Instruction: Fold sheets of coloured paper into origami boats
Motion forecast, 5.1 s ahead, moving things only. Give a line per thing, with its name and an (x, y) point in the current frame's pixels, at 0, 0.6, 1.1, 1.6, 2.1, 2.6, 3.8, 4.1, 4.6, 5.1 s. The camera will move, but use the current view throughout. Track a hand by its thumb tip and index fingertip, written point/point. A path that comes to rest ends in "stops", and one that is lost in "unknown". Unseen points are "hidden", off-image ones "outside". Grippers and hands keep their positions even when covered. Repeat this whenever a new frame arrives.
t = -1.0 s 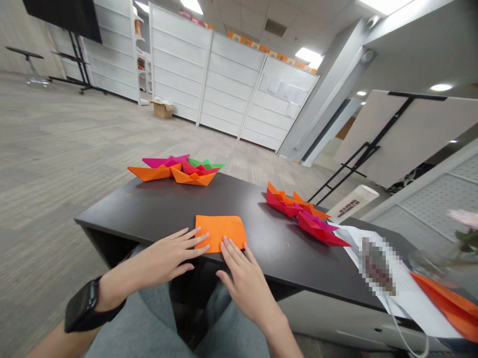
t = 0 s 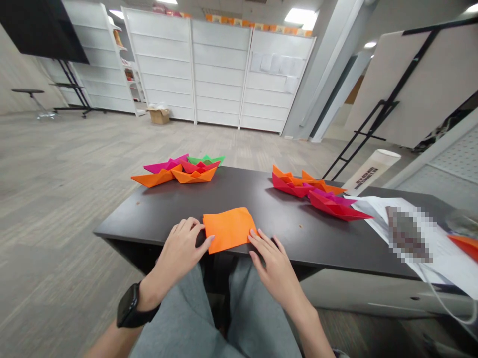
orange folded paper sheet: (229, 229) (238, 235) (236, 235) (230, 224) (229, 229) (228, 234) (236, 220) stops
left hand: (211, 236)/(206, 230) (220, 254)/(228, 255) (223, 258)/(234, 252) (225, 255)/(233, 250) (203, 258)/(219, 247) unknown
right hand: (253, 253)/(246, 236) (258, 244)/(270, 218) (263, 268)/(251, 249) (253, 238)/(247, 228) (240, 247)/(234, 236) (239, 251)/(234, 244) (244, 230)/(243, 207) (244, 231)/(248, 206) (249, 239)/(242, 228) (246, 245)/(247, 223)

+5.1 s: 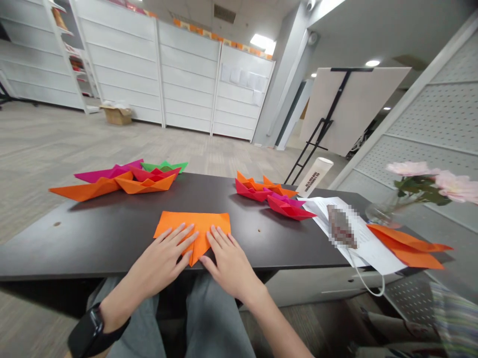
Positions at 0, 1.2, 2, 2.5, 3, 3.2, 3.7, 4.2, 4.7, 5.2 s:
orange folded paper sheet: (194, 231) (200, 271) (202, 243) (204, 240) (204, 235) (201, 233) (203, 232) (200, 210) (202, 209) (210, 214)
left hand: (189, 253)/(199, 235) (156, 278)/(163, 277) (173, 235)/(175, 235) (168, 255)/(174, 247) (170, 243)/(182, 242) (171, 247)/(182, 245) (181, 236)/(187, 223) (182, 213)/(191, 211) (194, 208)/(196, 189) (209, 205)/(210, 209)
right hand: (200, 258)/(204, 234) (234, 269)/(222, 263) (232, 239)/(224, 238) (232, 268)/(225, 251) (232, 243)/(223, 233) (214, 260)/(204, 244) (232, 246)/(226, 241) (220, 212)/(220, 216) (224, 217)/(226, 219) (220, 214)/(220, 202)

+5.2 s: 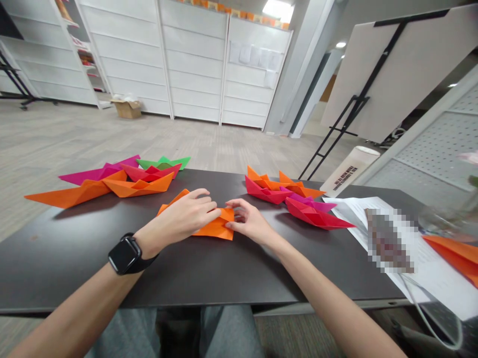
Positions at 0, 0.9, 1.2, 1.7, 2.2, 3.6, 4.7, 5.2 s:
orange folded paper sheet: (213, 225) (210, 228) (208, 229) (186, 204) (181, 204) (202, 214) (209, 210) (209, 206)
left hand: (212, 214)/(214, 219) (207, 215)/(213, 221) (208, 217)/(212, 222) (217, 228)/(215, 224) (219, 218)/(216, 219) (179, 211)/(190, 209) (194, 208)/(196, 203) (176, 210)/(181, 206)
right hand: (225, 226)/(226, 208) (222, 224)/(223, 227) (220, 228)/(219, 219) (228, 230)/(220, 228) (224, 214)/(230, 210) (231, 211)/(228, 212) stops

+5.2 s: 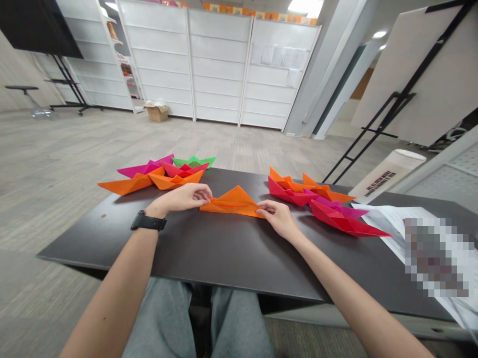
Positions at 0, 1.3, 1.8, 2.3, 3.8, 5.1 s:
orange folded paper sheet: (235, 203) (241, 199) (240, 201) (241, 200) (244, 194) (240, 191)
left hand: (208, 204)/(211, 201) (216, 199)/(213, 198) (216, 198)/(214, 201) (220, 198)/(217, 196) (221, 194)/(215, 187) (218, 193)/(212, 190)

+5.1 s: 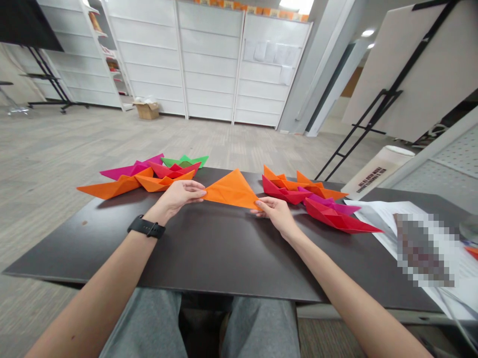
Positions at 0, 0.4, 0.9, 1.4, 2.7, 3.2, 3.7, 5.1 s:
orange folded paper sheet: (233, 191) (233, 191) (229, 188) (230, 183) (228, 206) (231, 202) (236, 204) (238, 200)
left hand: (210, 194)/(204, 190) (211, 198)/(206, 196) (204, 188)/(197, 185) (226, 192)/(223, 187) (230, 198)/(221, 197) (218, 199)/(215, 193) stops
right hand: (253, 201)/(254, 202) (256, 198)/(257, 204) (252, 203)/(251, 205) (253, 202)/(252, 208) (227, 202)/(214, 205) (240, 202)/(234, 186) (243, 199)/(242, 197) (243, 202)/(239, 196)

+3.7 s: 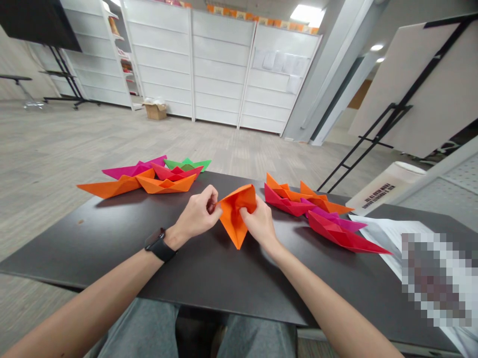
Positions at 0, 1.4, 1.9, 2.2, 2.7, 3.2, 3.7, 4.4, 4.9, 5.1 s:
left hand: (218, 207)/(215, 206) (218, 206)/(217, 203) (212, 204)/(222, 201) (213, 209)/(224, 209) (212, 220)/(228, 222) (217, 239)/(238, 236) (221, 224)/(226, 226) (219, 209)/(225, 208) (214, 219)/(224, 212) (212, 214)/(221, 212)
right hand: (243, 208)/(242, 206) (243, 210)/(240, 204) (250, 209)/(238, 201) (246, 214)/(230, 203) (239, 229)/(225, 218) (238, 234)/(228, 217) (239, 234)/(230, 222) (239, 227)/(229, 215) (252, 217)/(248, 215) (259, 210)/(254, 210)

